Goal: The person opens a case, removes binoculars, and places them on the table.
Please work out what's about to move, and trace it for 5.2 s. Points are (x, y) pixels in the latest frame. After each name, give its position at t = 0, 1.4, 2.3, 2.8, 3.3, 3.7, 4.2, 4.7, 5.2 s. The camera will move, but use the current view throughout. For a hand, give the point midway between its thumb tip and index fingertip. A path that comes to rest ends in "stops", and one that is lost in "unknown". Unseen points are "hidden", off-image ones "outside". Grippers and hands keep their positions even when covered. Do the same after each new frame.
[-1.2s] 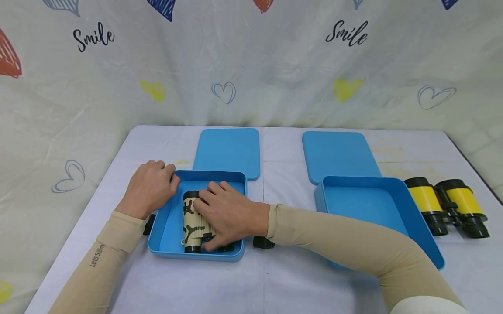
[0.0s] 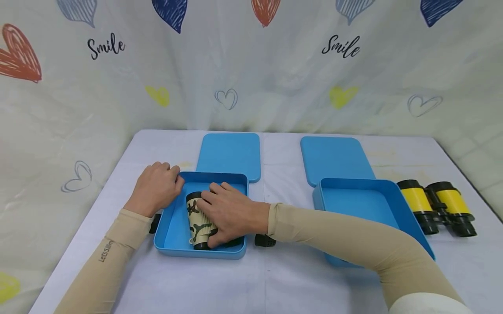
camouflage binoculars: (214, 219) (214, 213) (229, 202) (248, 195) (263, 192) (269, 192) (277, 192) (281, 193) (280, 196)
right hand: (210, 227) (212, 218) (227, 208) (246, 201) (262, 197) (270, 197) (278, 199) stops

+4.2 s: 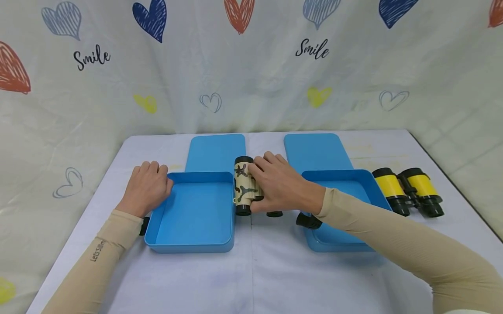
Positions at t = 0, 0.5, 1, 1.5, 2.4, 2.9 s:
camouflage binoculars: (258, 186) (262, 187) (262, 190) (260, 193) (258, 199) (259, 200)
right hand: (259, 192) (262, 193) (262, 195) (259, 198) (256, 204) (257, 206)

